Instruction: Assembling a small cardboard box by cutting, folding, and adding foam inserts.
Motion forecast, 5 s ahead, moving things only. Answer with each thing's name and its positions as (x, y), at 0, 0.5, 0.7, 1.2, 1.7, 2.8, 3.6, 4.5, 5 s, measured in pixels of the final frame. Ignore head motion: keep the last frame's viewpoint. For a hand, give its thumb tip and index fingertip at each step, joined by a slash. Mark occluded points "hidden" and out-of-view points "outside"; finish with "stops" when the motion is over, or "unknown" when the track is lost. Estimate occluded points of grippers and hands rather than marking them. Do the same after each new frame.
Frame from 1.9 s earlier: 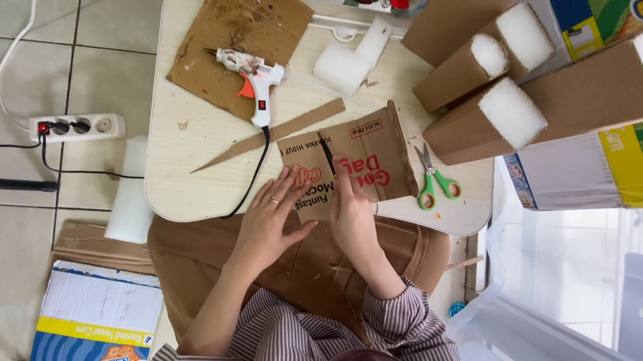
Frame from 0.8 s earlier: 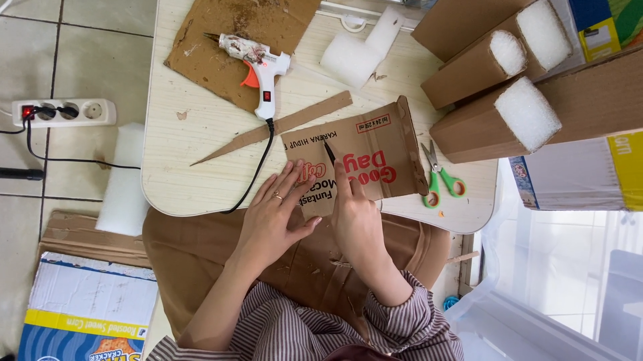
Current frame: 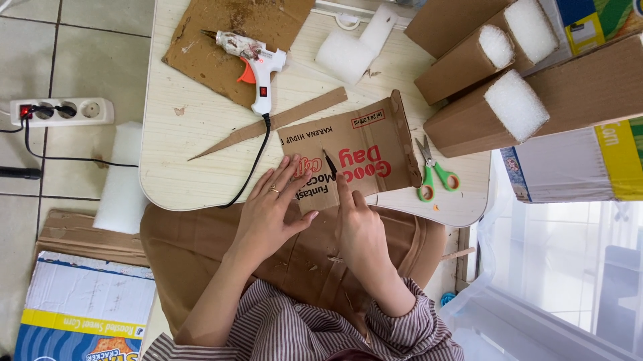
Good Day printed cardboard piece: (350, 153) (349, 153) (348, 154) (347, 155) (346, 153) (345, 167) (350, 172) (345, 156) (346, 148)
black utility knife: (335, 173) (337, 183) (338, 186) (341, 201) (346, 216) (438, 180) stops
left hand: (317, 213)/(310, 173) (318, 214)/(310, 173) (317, 214)/(309, 174) (315, 214)/(308, 173) (315, 213)/(309, 172) (294, 228)/(278, 215) (255, 240)/(231, 204) (319, 198)/(323, 192) (318, 181)/(306, 187)
right hand: (348, 209)/(341, 176) (352, 221)/(343, 186) (352, 227)/(343, 190) (351, 247)/(351, 205) (358, 266)/(356, 221) (446, 201)/(452, 192) (366, 239)/(358, 240) (369, 202)/(359, 198) (371, 195)/(366, 186)

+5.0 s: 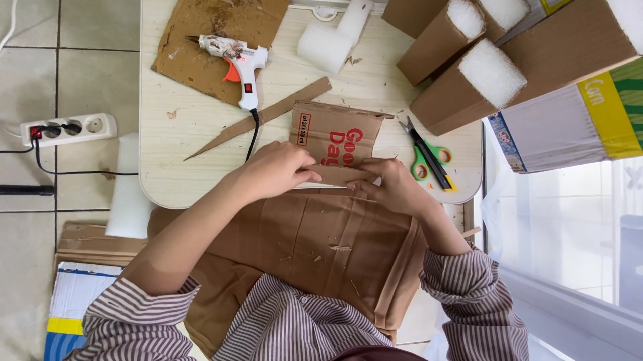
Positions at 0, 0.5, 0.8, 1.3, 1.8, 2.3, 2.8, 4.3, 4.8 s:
Good Day printed cardboard piece: (337, 143) (334, 158) (333, 189) (330, 223) (334, 199) (305, 203) (320, 199) (258, 174) (260, 201)
white foam block: (323, 47) (323, 47) (323, 47) (323, 47) (323, 47) (323, 47) (323, 47) (323, 47) (339, 27)
left hand: (310, 176)/(299, 183) (282, 191)/(288, 184) (261, 212)/(278, 190) (299, 245)/(298, 222) (256, 229)/(259, 194) (291, 244)/(283, 206) (300, 213)/(293, 193) (204, 183)/(222, 160) (193, 216)/(223, 179)
right hand: (362, 185)/(357, 177) (355, 211)/(359, 192) (373, 252)/(360, 243) (357, 240)/(361, 244) (359, 233)/(357, 225) (310, 245)/(311, 242) (359, 218)/(355, 208) (346, 97)/(352, 78) (319, 48)/outside

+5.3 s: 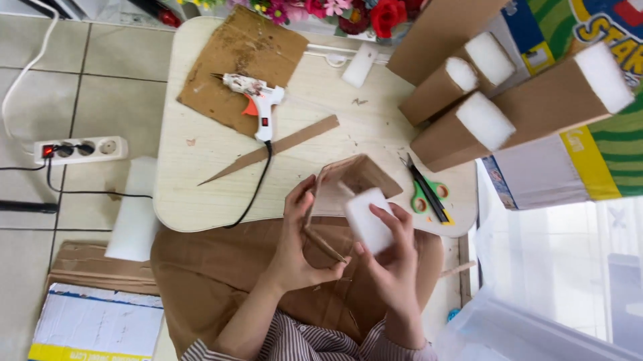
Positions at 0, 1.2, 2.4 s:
Good Day printed cardboard piece: (340, 191) (361, 179) (354, 172)
white foam block: (371, 221) (346, 236) (399, 175)
left hand: (346, 261)/(314, 193) (345, 270)/(332, 183) (370, 121)/(402, 125)
right hand: (354, 248)/(371, 211) (346, 253)/(369, 219) (415, 175)/(437, 158)

